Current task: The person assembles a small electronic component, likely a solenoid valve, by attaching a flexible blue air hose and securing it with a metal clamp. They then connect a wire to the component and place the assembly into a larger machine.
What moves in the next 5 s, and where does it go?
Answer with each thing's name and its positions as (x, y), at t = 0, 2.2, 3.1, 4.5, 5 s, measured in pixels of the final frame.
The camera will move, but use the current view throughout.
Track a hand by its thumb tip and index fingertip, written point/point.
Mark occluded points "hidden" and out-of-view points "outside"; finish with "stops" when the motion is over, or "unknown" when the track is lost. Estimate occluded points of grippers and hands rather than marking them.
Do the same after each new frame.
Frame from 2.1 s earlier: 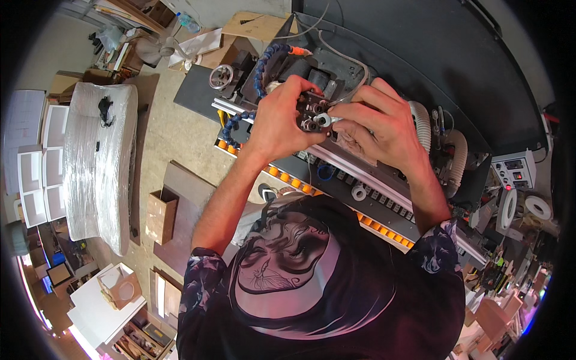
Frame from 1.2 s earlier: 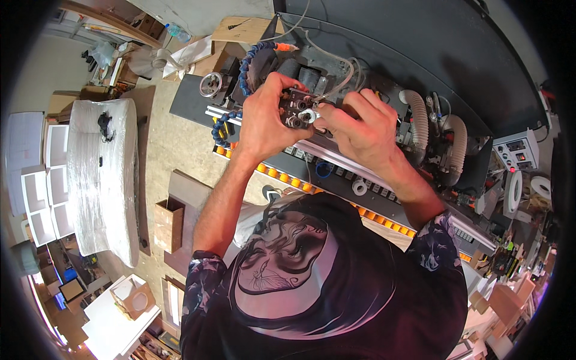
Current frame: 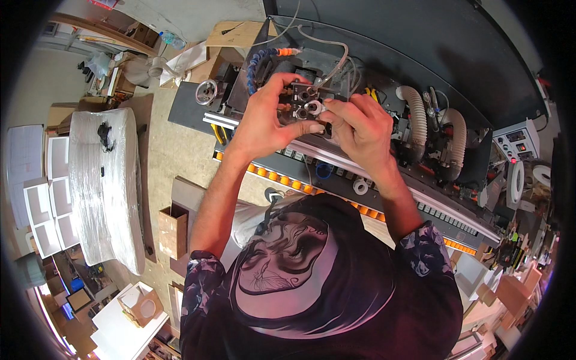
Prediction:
black solenoid valve block with blue flexible hoses: (304, 102) (302, 102) (302, 104) (308, 116) (301, 118)
silver open-end wrench: (325, 109) (323, 109) (357, 113) (333, 120) (325, 127)
left hand: (320, 130)/(302, 84) (321, 118)/(298, 76) (321, 124)/(300, 81) (327, 141)/(308, 92) (325, 145)/(301, 91)
right hand: (323, 117)/(329, 106) (322, 117)/(327, 104) (351, 121)/(356, 108) (339, 127)/(337, 114) (340, 135)/(332, 118)

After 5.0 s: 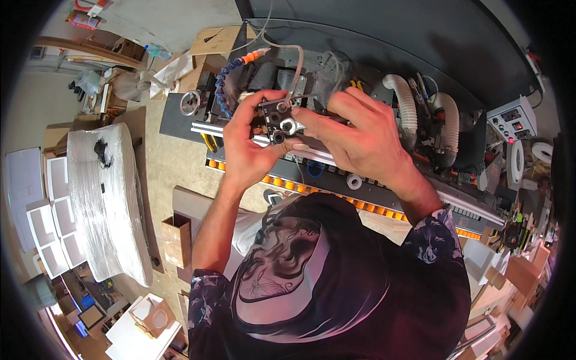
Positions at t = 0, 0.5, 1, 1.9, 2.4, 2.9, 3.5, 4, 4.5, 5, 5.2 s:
black solenoid valve block with blue flexible hoses: (279, 120) (278, 118) (276, 118) (274, 117) (278, 118) (288, 117) (293, 125) stops
silver open-end wrench: (301, 127) (301, 123) (298, 124) (295, 123) (296, 123) (329, 117) (319, 126) (312, 125) stops
left hand: (305, 145)/(276, 93) (304, 143)/(273, 88) (302, 144)/(273, 91) (295, 133)/(268, 90) (292, 132)/(268, 93) (305, 135)/(285, 92) (312, 151)/(295, 100) (312, 153)/(294, 103) stops
right hand: (319, 134)/(306, 117) (318, 131)/(308, 113) (316, 131)/(305, 114) (313, 130)/(302, 114) (312, 132)/(299, 114) (337, 118)/(329, 109) (327, 132)/(319, 115) (327, 126)/(316, 116) (329, 125)/(314, 114) (319, 135)/(317, 120) (318, 141)/(314, 119)

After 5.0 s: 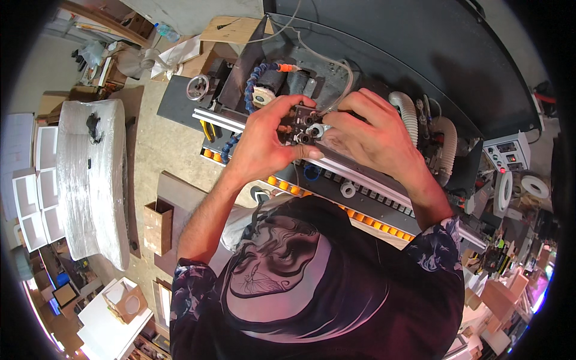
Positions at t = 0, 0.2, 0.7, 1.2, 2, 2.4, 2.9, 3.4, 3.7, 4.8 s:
left hand: (320, 157)/(310, 104) (320, 160)/(311, 107) (321, 165)/(309, 106) (319, 160)/(306, 105) (316, 149)/(307, 101) (311, 138)/(306, 98) (310, 134)/(306, 95) (316, 133)/(303, 92) (315, 132)/(303, 91) (310, 123)/(304, 87)
right hand: (333, 140)/(334, 126) (330, 146)/(332, 125) (332, 144)/(337, 134) (329, 144)/(332, 132) (322, 144)/(328, 128) (325, 142)/(325, 126) (325, 141)/(320, 121) (329, 134)/(321, 119) (331, 134)/(322, 119) (326, 126)/(322, 111)

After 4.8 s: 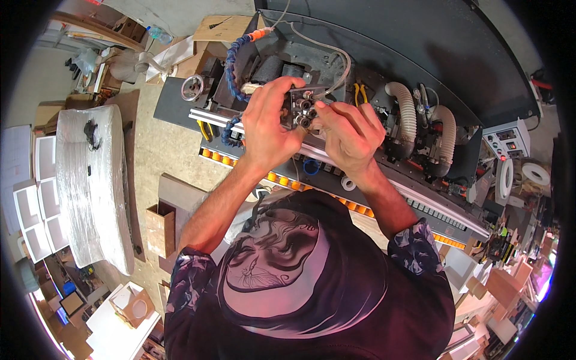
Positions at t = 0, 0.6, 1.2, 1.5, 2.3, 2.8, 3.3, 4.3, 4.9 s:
black solenoid valve block with blue flexible hoses: (301, 109) (311, 106) (295, 107) (285, 114) (297, 110) (299, 117) (304, 121) stops
silver open-end wrench: (319, 115) (327, 113) (351, 119) (349, 129) (342, 99) stops
small dark metal wrench: hidden hidden hidden hidden hidden hidden (359, 112) (327, 144) (307, 143)
left hand: (307, 117)/(298, 82) (314, 118)/(309, 82) (299, 122)/(285, 87) (301, 129)/(272, 100) (308, 123)/(295, 92) (303, 124)/(297, 99) (293, 122)/(298, 108) (295, 130)/(297, 115) (294, 126)/(294, 113)
right hand: (323, 119)/(318, 105) (327, 120)/(327, 106) (354, 120)/(355, 109) (351, 129)/(349, 119) (352, 96)/(352, 96) (359, 89)/(365, 81) (349, 108)/(361, 96) (319, 142)/(318, 137) (309, 164)/(302, 161)

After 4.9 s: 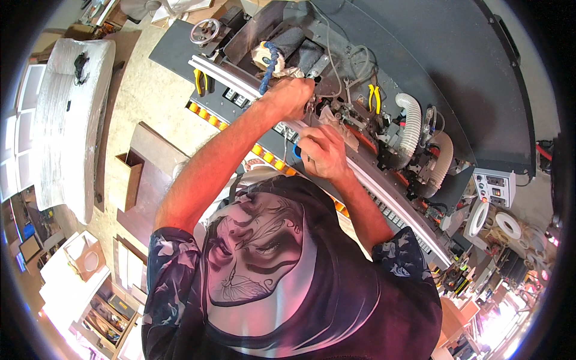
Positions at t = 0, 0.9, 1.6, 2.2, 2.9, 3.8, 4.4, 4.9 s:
black solenoid valve block with blue flexible hoses: (309, 105) (310, 96) (326, 83) (329, 87) (323, 90) (306, 99) (301, 101) (301, 101)
small dark metal wrench: (311, 124) (318, 110) (335, 102) (347, 112) (340, 113) (316, 123) (309, 126) (308, 131)
left hand: (298, 104)/(302, 91) (308, 103)/(306, 85) (333, 96)/(331, 66) (330, 99)/(342, 69) (324, 100)/(335, 74) (305, 110)/(309, 83) (308, 110)/(306, 85) (311, 113)/(304, 87)
right hand: (306, 147)/(301, 142) (315, 122)/(321, 110) (329, 111)/(341, 96) (335, 111)/(340, 95) (329, 114)/(335, 100) (313, 120)/(314, 107) (309, 122)/(312, 109) (308, 121)/(311, 110)

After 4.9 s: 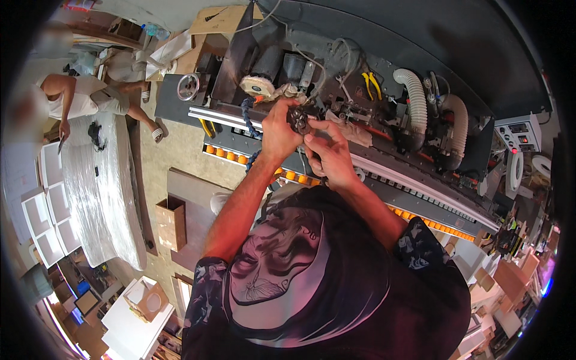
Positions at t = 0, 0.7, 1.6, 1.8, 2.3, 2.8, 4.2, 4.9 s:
black solenoid valve block with blue flexible hoses: (298, 119) (294, 118) (279, 111) (273, 112) (281, 113) (291, 123) (287, 122) (292, 122)
silver open-end wrench: (345, 89) (345, 89) (343, 83) (351, 86) (329, 112) (320, 116) (313, 123) (316, 124)
left hand: (311, 126)/(295, 105) (310, 127)/(292, 105) (302, 118)/(283, 98) (301, 118)/(281, 95) (306, 126)/(287, 94) (310, 133)/(294, 97) (315, 133)/(290, 95) (315, 129)/(290, 96)
right hand: (307, 138)/(308, 125) (307, 140)/(307, 127) (345, 90)/(350, 86) (350, 88)/(357, 86) (334, 118)/(333, 107) (325, 121)/(322, 111) (330, 128)/(314, 118) (332, 127)/(316, 116)

